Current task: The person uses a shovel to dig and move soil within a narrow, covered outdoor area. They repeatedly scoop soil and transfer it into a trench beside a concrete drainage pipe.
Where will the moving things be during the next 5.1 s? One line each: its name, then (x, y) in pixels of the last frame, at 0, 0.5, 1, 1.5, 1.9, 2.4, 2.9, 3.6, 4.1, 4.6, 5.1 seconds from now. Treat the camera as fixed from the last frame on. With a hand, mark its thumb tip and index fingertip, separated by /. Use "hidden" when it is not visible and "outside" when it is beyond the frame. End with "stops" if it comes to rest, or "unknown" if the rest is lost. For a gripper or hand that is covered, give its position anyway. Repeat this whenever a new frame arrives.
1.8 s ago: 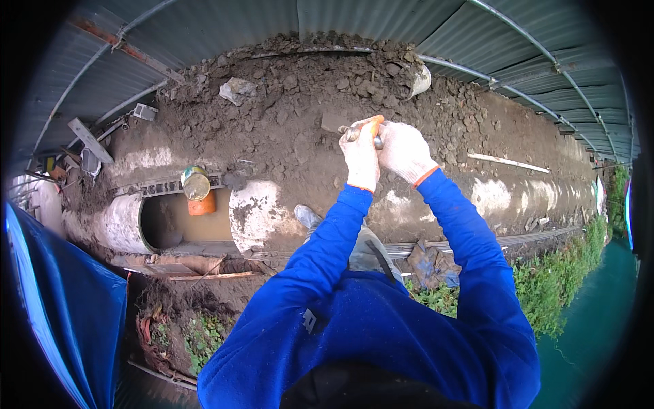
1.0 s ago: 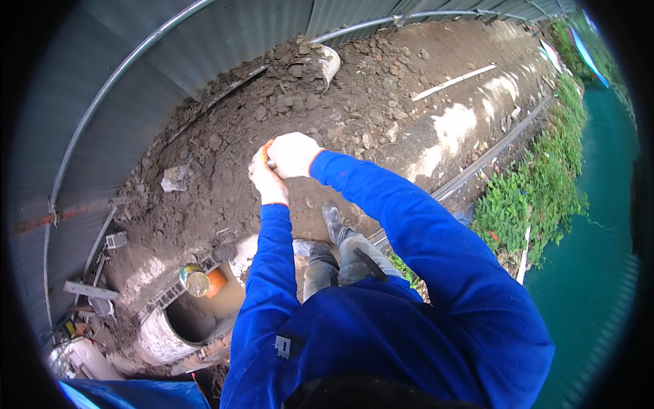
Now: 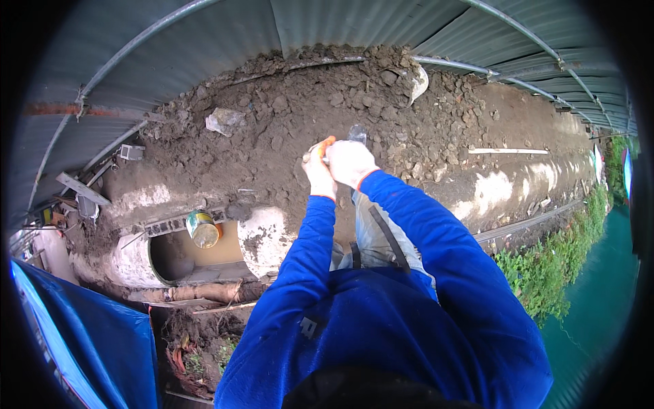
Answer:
metal shovel with T-handle: (329, 156) (356, 163) (352, 200) (348, 188) (338, 151) (317, 132) (307, 116) (304, 164) (321, 179) (322, 178) (322, 184)
left hand: (321, 144)/(327, 140) (356, 191)/(360, 190) (358, 213)/(360, 207) (363, 184)/(367, 177) (358, 109)/(364, 105) (322, 81)/(332, 79) (297, 97)/(304, 94) (292, 172)/(293, 164) (327, 194)/(326, 192) (317, 200)/(313, 200) (316, 201)/(315, 200)
right hand: (331, 160)/(337, 160) (359, 206)/(363, 203) (362, 226)/(362, 216) (366, 204)/(368, 195) (359, 127)/(369, 120) (335, 94)/(341, 91) (309, 110)/(313, 108) (304, 187)/(309, 182) (333, 201)/(326, 204) (337, 205)/(332, 194) (344, 201)/(338, 196)

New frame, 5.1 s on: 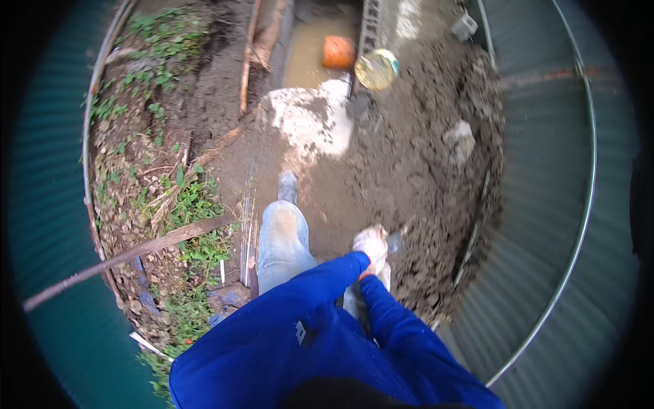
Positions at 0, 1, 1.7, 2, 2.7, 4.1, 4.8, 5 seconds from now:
metal shovel with T-handle: (389, 240) (373, 217) (360, 216) (354, 225) (326, 262) (229, 187) (180, 75) (184, 100)
left hand: (384, 237)/(381, 233) (346, 199)/(343, 188) (293, 180)/(291, 177) (283, 196)/(283, 196) (219, 256)/(218, 259) (246, 338)/(248, 339) (126, 174)/(127, 176) (127, 213)/(131, 210)
right hand: (358, 250)/(362, 242) (327, 213)/(343, 201) (394, 220)/(388, 219) (387, 222)/(385, 224) (379, 239)/(377, 244) (217, 153)/(219, 155) (204, 43)/(205, 45) (208, 63)/(207, 68)

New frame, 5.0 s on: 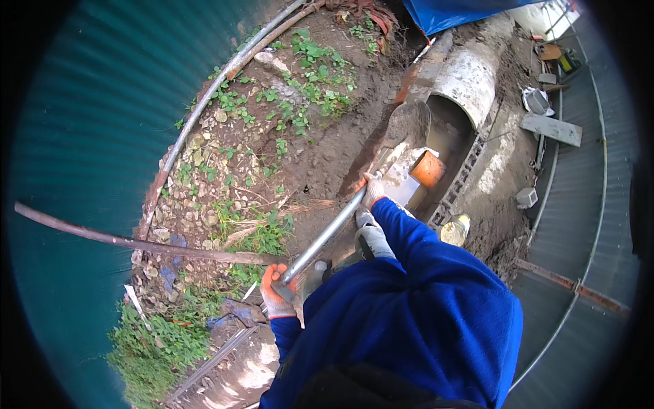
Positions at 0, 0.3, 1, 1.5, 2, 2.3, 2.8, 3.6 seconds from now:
metal shovel with T-handle: (348, 211) (336, 276) (413, 349) (442, 387) (459, 365) (465, 359) (475, 356) hidden
left hand: (269, 270)/(273, 270) (253, 314)/(254, 306) (393, 387)/(398, 385) outside (438, 255)/(440, 246) (436, 244)/(434, 238) (445, 242)/(439, 233) (453, 243)/(447, 248)
right hand: (365, 172)/(364, 178) (361, 238)/(359, 244) (422, 323)/(415, 330) (444, 370)/(439, 370) (467, 364)/(466, 362) (473, 363)/(472, 359) (481, 357)/(478, 350) (547, 215)/(545, 215)

